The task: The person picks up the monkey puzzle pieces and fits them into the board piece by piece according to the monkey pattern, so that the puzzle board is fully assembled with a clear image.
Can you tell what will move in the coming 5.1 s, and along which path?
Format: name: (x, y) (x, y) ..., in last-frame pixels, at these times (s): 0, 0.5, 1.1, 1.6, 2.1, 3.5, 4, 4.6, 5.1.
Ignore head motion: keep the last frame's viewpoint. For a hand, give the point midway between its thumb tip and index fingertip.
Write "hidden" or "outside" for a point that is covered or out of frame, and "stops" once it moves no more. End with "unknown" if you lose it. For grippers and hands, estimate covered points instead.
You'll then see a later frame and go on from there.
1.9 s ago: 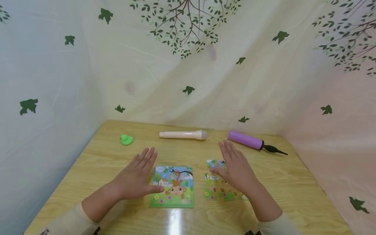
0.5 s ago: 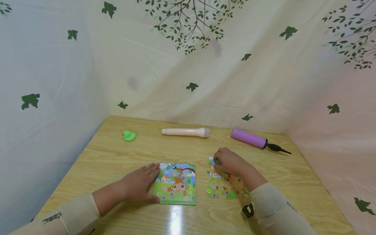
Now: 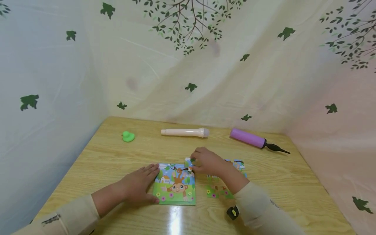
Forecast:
sky and cloud corner puzzle piece: (190, 163) (166, 170) (163, 169) (164, 168) stops
monkey tail and branch puzzle piece: hidden (227, 163) (227, 163) (227, 163) (227, 163) (223, 162) (211, 157) (180, 167) (174, 169)
right hand: (192, 164) (173, 170) (167, 172) (166, 171) (184, 160) (228, 165) (216, 160) (188, 169) (181, 174)

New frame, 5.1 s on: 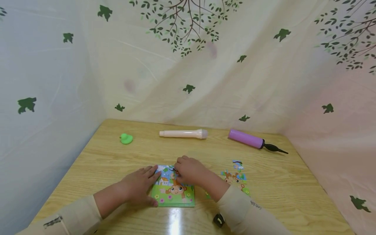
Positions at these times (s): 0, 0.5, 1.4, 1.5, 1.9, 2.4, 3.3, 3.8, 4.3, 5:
tree branch corner puzzle piece: (238, 164) (238, 164) (238, 164) (238, 164) (238, 164) (238, 164) (237, 164) (237, 164) (236, 163) (195, 169)
right hand: (180, 175) (177, 174) (177, 176) (177, 175) (177, 175) (188, 165) (237, 166) (236, 165) (235, 160) (195, 166)

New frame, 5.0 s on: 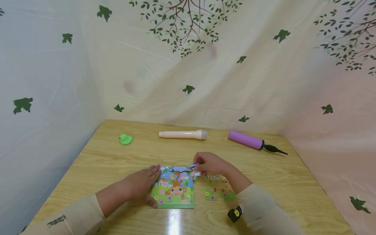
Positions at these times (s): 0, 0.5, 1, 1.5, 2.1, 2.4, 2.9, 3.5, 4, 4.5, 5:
tree branch corner puzzle piece: (194, 170) (183, 172) (184, 173) stops
little house puzzle piece: (213, 178) (213, 178) (213, 178) (213, 178) (213, 178) (210, 177) (209, 176) (205, 173) (182, 175) (163, 184) (160, 185)
right hand: (195, 167) (185, 170) (182, 176) (182, 175) (207, 168) (214, 179) (214, 179) (211, 175) (187, 177) (171, 187) (167, 187)

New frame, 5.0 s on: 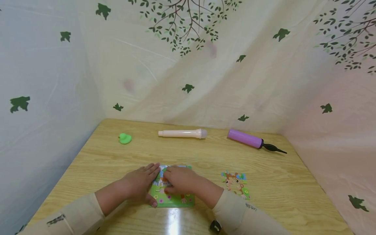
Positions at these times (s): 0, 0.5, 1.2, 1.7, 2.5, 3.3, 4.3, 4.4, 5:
monkey body and face puzzle piece: (228, 178) (228, 178) (228, 178) (228, 178) (228, 178) (226, 175) (217, 172) (215, 171) (181, 180)
right hand: (166, 186) (165, 186) (166, 186) (177, 177) (222, 169) (224, 177) (214, 168) (211, 167) (181, 174)

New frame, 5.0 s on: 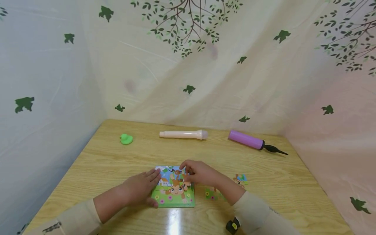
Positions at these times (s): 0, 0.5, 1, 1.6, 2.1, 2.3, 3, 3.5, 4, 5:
monkey body and face puzzle piece: (182, 180) (174, 183) (174, 184) (172, 183) (171, 183) (171, 183) (171, 184) (175, 183) stops
right hand: (182, 174) (174, 177) (172, 181) (170, 185) (170, 185) (170, 186) (169, 187) (189, 172) (226, 163) (239, 179)

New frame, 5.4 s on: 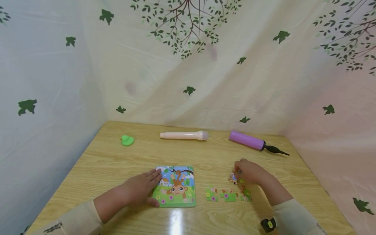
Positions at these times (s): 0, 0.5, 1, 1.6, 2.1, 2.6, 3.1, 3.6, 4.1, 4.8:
monkey ear and tree puzzle piece: (234, 178) (215, 177) (191, 182) (187, 183) stops
grass and flowers corner puzzle piece: (213, 195) (213, 195) (213, 195) (213, 195) (213, 195) (213, 195) (213, 195) (210, 194) (208, 192) (192, 189)
right hand: (236, 176) (219, 172) (195, 177) (185, 183) (183, 187) (183, 188) (195, 180) (211, 194) (209, 193) (194, 188)

